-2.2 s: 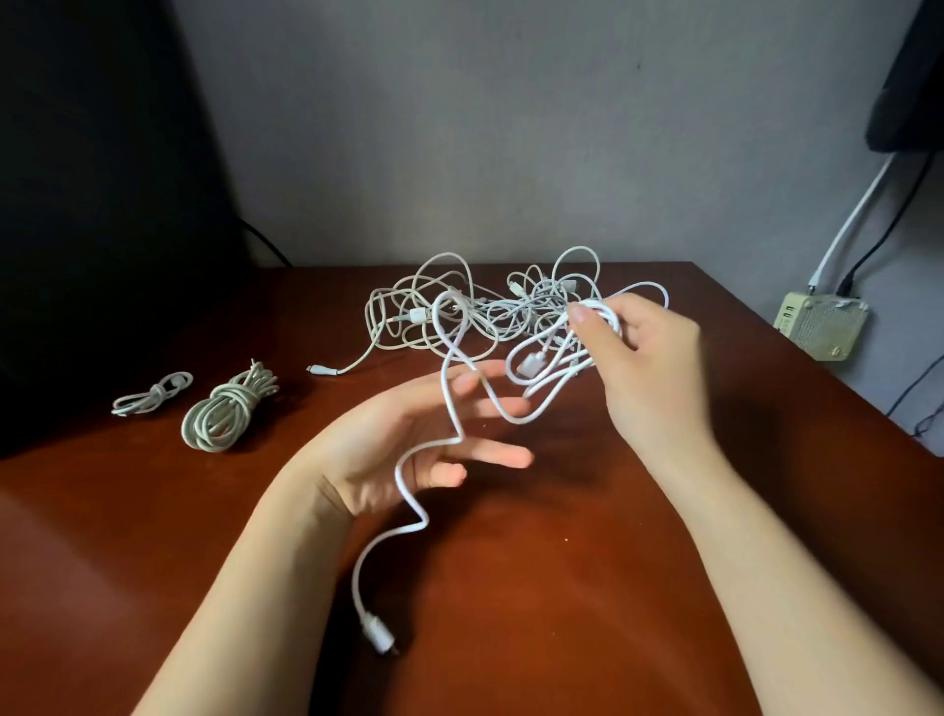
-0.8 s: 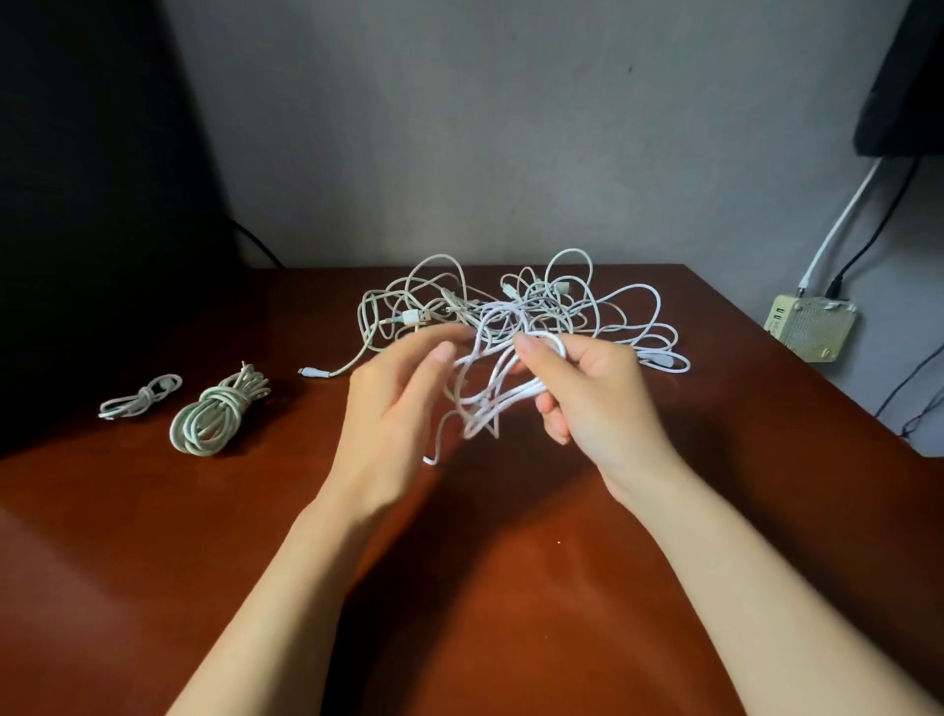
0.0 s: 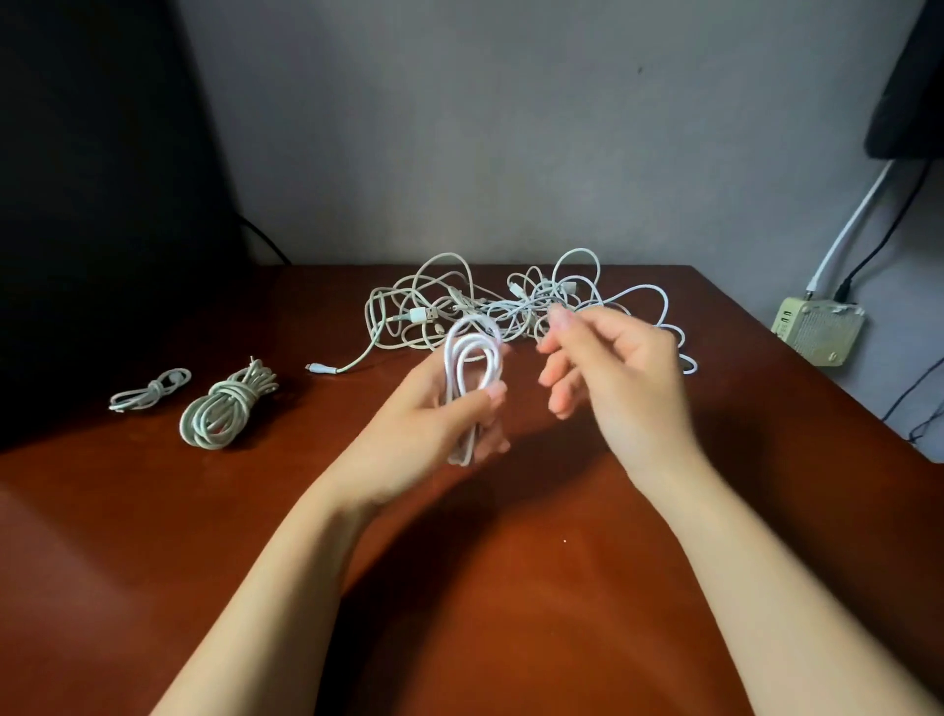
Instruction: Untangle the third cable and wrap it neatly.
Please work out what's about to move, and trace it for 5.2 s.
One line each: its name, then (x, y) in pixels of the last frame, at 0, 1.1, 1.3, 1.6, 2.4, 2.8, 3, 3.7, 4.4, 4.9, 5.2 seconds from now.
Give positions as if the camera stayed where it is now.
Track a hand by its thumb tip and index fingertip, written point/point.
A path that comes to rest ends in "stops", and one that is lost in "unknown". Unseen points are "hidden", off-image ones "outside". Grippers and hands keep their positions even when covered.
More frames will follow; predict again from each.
white USB cable: (472, 381) (408, 364) (412, 366) (418, 374) (383, 380) (428, 395) (446, 390) (493, 436) (508, 408) (539, 346) (493, 467)
left hand: (504, 389)/(514, 365) (407, 312)/(421, 325) (407, 311)/(437, 307) (419, 323)/(443, 322) (379, 334)/(381, 321) (441, 339)/(457, 324) (472, 354)/(477, 338) (537, 444)/(547, 425) (528, 417)/(550, 446) (514, 404)/(455, 441) (466, 356)/(421, 406)
right hand: (548, 307)/(542, 349) (472, 392)/(479, 414) (471, 400)/(475, 421) (460, 420)/(468, 442) (454, 449)/(454, 466) (459, 436)/(452, 449) (459, 418)/(460, 440) (479, 372)/(512, 427) (500, 362)/(517, 400) (555, 316)/(549, 340) (472, 425)/(510, 459)

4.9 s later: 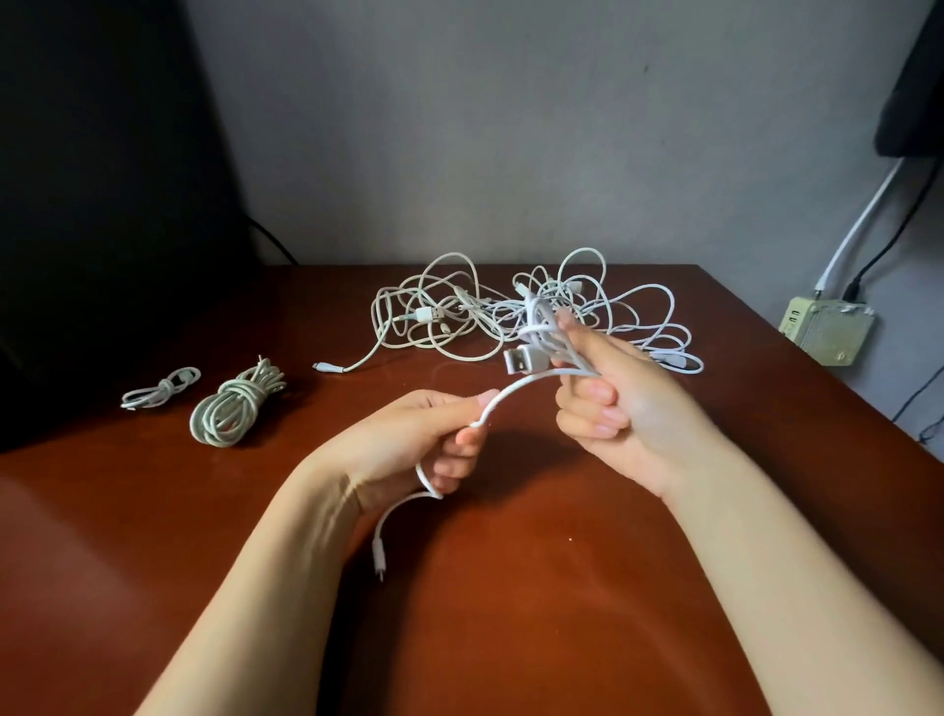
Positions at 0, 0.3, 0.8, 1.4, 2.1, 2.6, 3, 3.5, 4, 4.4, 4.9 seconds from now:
white USB cable: (546, 345) (499, 466) (518, 422) (542, 343) (492, 446) (532, 371) (546, 333) (512, 410) (473, 450) (527, 362) (536, 321)
left hand: (520, 403)/(461, 439) (472, 355)/(428, 405) (467, 334)/(478, 383) (544, 429)/(551, 445) (466, 347)/(471, 390) (544, 414)/(552, 434) (535, 417)/(542, 442) (479, 360)/(452, 415) (447, 326)/(461, 374) (525, 405)/(543, 433) (497, 407)/(507, 439)
right hand: (561, 316)/(555, 339) (479, 423)/(516, 458) (526, 381)/(549, 429) (555, 331)/(556, 353) (492, 406)/(524, 451) (553, 341)/(560, 390) (571, 316)/(556, 348) (512, 367)/(525, 414) (482, 428)/(493, 467) (550, 360)/(540, 388) (552, 331)/(544, 339)

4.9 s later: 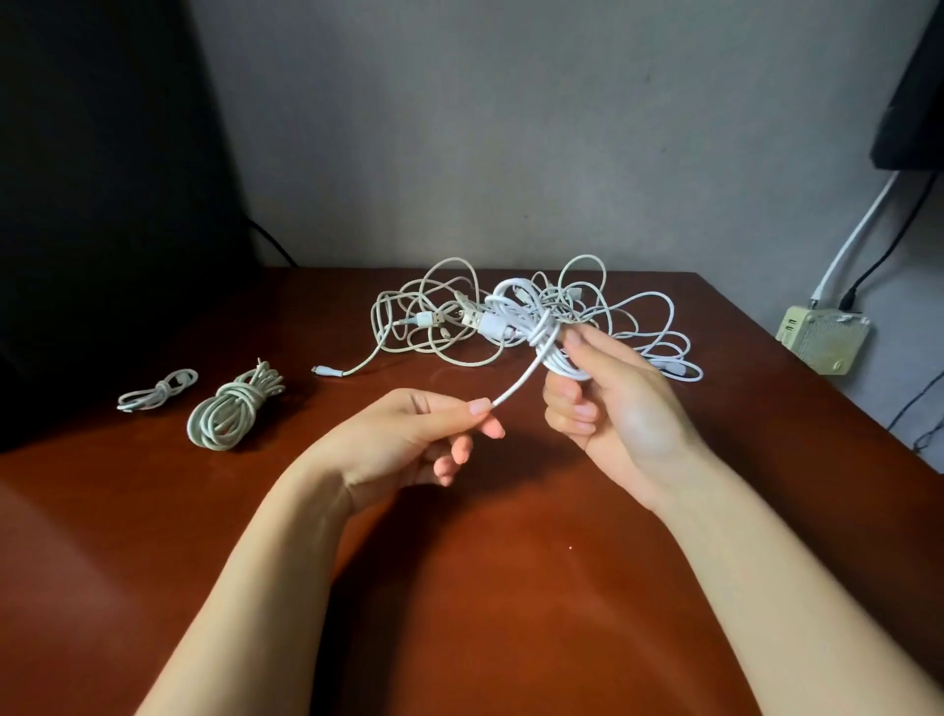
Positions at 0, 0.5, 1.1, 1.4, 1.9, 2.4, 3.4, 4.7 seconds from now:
white USB cable: (538, 328) (475, 448) (494, 399) (504, 401) (516, 418) (506, 398) (509, 409) (487, 424)
left hand: (498, 413)/(508, 446) (463, 385)/(462, 374) (521, 390)/(510, 364) (522, 404)/(533, 374) (535, 436)/(559, 393) (527, 406)/(535, 363) (516, 383)/(532, 428) (482, 381)/(494, 433)
right hand: (554, 338)/(546, 346) (487, 423)/(479, 460) (512, 382)/(499, 410) (520, 383)/(509, 411) (540, 401)/(556, 412) (511, 351)/(501, 395) (499, 419)/(496, 418) (502, 411)/(510, 404)

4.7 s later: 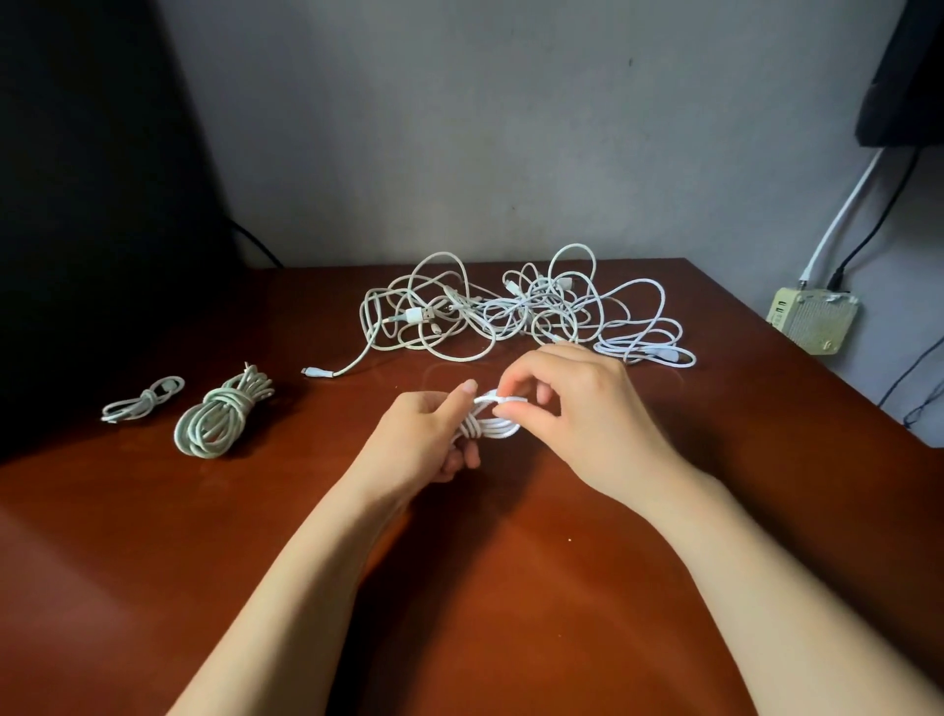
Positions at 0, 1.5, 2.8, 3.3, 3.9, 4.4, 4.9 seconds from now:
white USB cable: (481, 419) (475, 445) (478, 389) (471, 391) (469, 373) (500, 388) (510, 378)
left hand: (474, 377)/(489, 428) (465, 393)/(471, 451) (476, 381)/(493, 395) (476, 372)/(492, 403) (463, 356)/(477, 368) (498, 396)/(520, 381) (496, 377)/(523, 377)
right hand: (496, 406)/(503, 398) (479, 434)/(496, 430) (501, 385)/(476, 371) (499, 378)/(478, 399) (499, 373)/(498, 402) (525, 338)/(514, 362) (540, 327)/(547, 364)

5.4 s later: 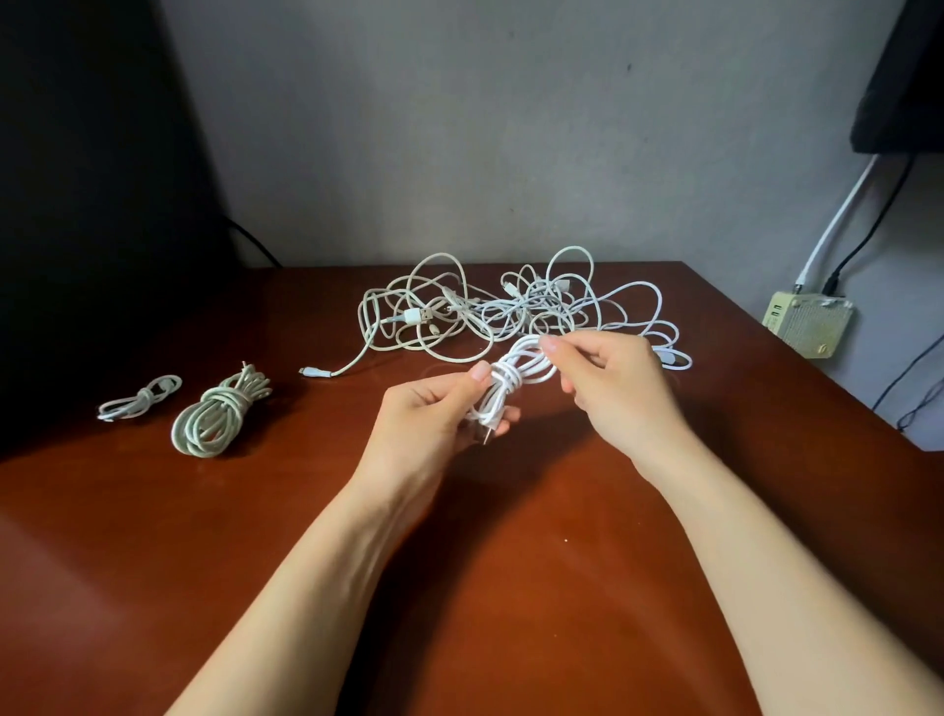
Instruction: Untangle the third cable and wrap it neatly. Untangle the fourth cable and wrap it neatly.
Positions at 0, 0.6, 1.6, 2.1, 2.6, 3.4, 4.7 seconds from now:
white USB cable: (507, 378) (503, 401) (454, 357) (404, 351) (278, 404) (199, 396) (211, 404)
large coiled beige cable: (218, 412) (218, 412) (218, 412) (218, 412) (212, 404) (174, 382) (172, 388)
left hand: (492, 369)/(518, 388) (510, 384)/(530, 404) (455, 389)/(461, 354) (417, 365)/(411, 355) (240, 402)/(192, 358) (181, 383)/(159, 363) (171, 380)/(158, 371)
right hand: (540, 334)/(533, 365) (522, 349)/(517, 369) (530, 347)/(501, 372) (408, 357)/(401, 358) (275, 398)/(269, 401) (192, 388)/(204, 398) (229, 384)/(230, 387)

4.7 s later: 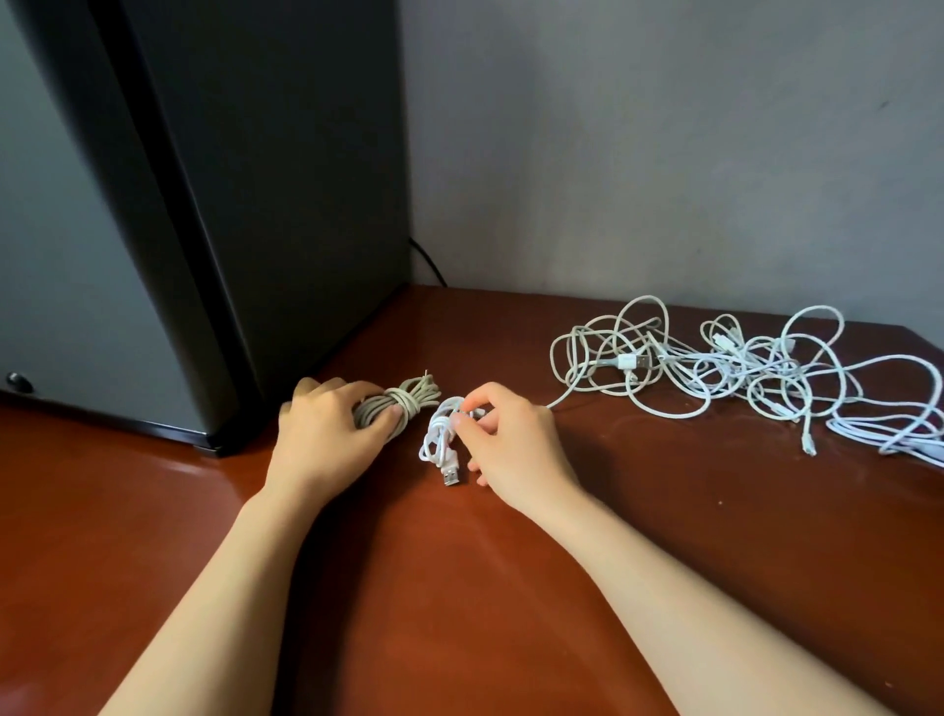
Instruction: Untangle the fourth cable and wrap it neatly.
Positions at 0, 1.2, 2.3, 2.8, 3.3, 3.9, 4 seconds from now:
large coiled beige cable: (392, 404) (408, 417) stops
tangle of white cables: (733, 369) (742, 380) (747, 380) (762, 390) (748, 380) stops
left hand: (399, 398)/(381, 385) (705, 432)/(677, 382) (750, 459)/(741, 393) (726, 419)/(712, 399) (767, 404)/(749, 397) (816, 490)/(834, 431) (823, 518)/(777, 469)
right hand: (455, 411)/(456, 415) (827, 427)/(812, 404) (819, 433)/(798, 438) (856, 487)/(873, 531) (825, 432)/(836, 435) outside/(908, 409) (906, 411)/(890, 421)

